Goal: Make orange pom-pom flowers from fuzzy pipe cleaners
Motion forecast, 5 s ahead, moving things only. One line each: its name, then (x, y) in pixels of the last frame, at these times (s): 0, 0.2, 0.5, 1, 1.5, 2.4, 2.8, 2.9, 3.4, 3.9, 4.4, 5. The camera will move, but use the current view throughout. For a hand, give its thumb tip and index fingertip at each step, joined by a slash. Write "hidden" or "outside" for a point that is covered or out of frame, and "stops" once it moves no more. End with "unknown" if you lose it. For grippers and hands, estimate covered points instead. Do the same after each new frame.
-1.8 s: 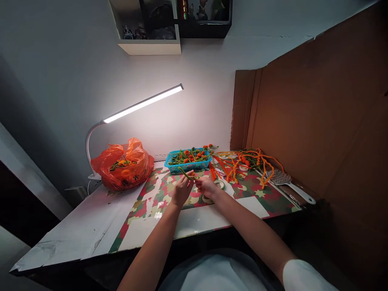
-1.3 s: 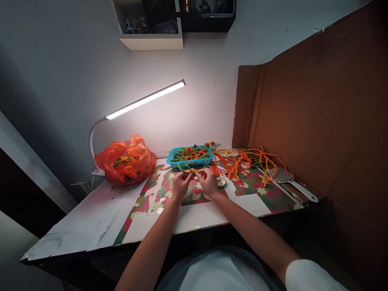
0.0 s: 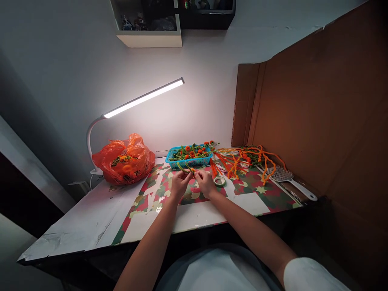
green pipe cleaner stem with orange pom-pom: (189, 169) (189, 170) (191, 170) (192, 171) (196, 175) (196, 172) stops
left hand: (194, 173)/(193, 172) (195, 174)/(194, 173) (195, 173)/(195, 173) (197, 175)/(197, 176) (196, 175)/(196, 175) (196, 173)/(195, 174) (198, 176)/(198, 177) (200, 177)/(199, 179) (197, 174)/(197, 177) stops
right hand: (195, 173)/(196, 180) (195, 173)/(195, 180) (197, 173)/(196, 179) (193, 175)/(194, 178) (197, 171)/(198, 173) (198, 170)/(198, 172) (198, 171)/(196, 170) (199, 170)/(197, 173) (197, 173)/(198, 172) (194, 180)/(196, 179) (193, 179)/(195, 178) (195, 180)/(199, 177)

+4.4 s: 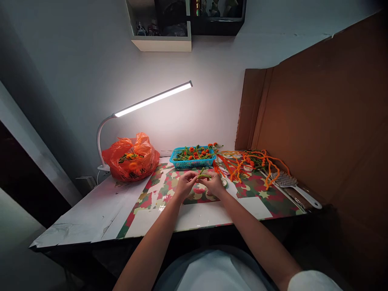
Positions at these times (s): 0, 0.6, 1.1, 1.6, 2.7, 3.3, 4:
right hand: (197, 180)/(198, 179) (198, 181)/(202, 178) (200, 178)/(199, 178) (201, 178)/(200, 179) (202, 174)/(203, 176) (202, 174)/(203, 178) (204, 170)/(208, 171)

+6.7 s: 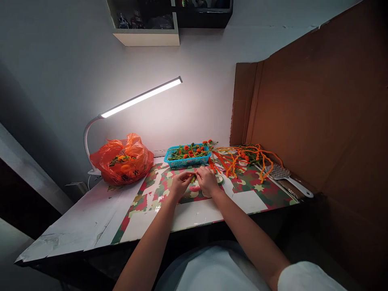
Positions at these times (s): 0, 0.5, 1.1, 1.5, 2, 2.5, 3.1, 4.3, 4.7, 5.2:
right hand: (197, 174)/(196, 178) (197, 173)/(196, 177) (194, 178)/(191, 180) (197, 173)/(195, 175) (197, 174)/(196, 176) (194, 177)/(192, 180) (191, 180)/(190, 178) (196, 173)/(196, 174) stops

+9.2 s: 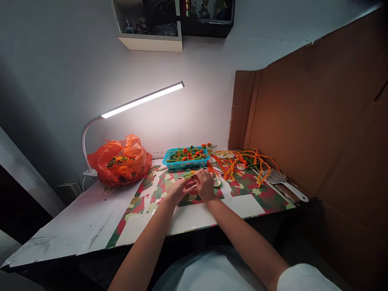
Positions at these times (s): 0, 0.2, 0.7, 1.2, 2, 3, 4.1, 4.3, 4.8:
right hand: (196, 175)/(192, 177) (195, 175)/(192, 176) (195, 177)/(192, 178) (196, 177)/(195, 178) (198, 175)/(200, 177) (197, 176)/(198, 182) (197, 177)/(196, 182) (198, 176)/(198, 182) (200, 173)/(197, 174)

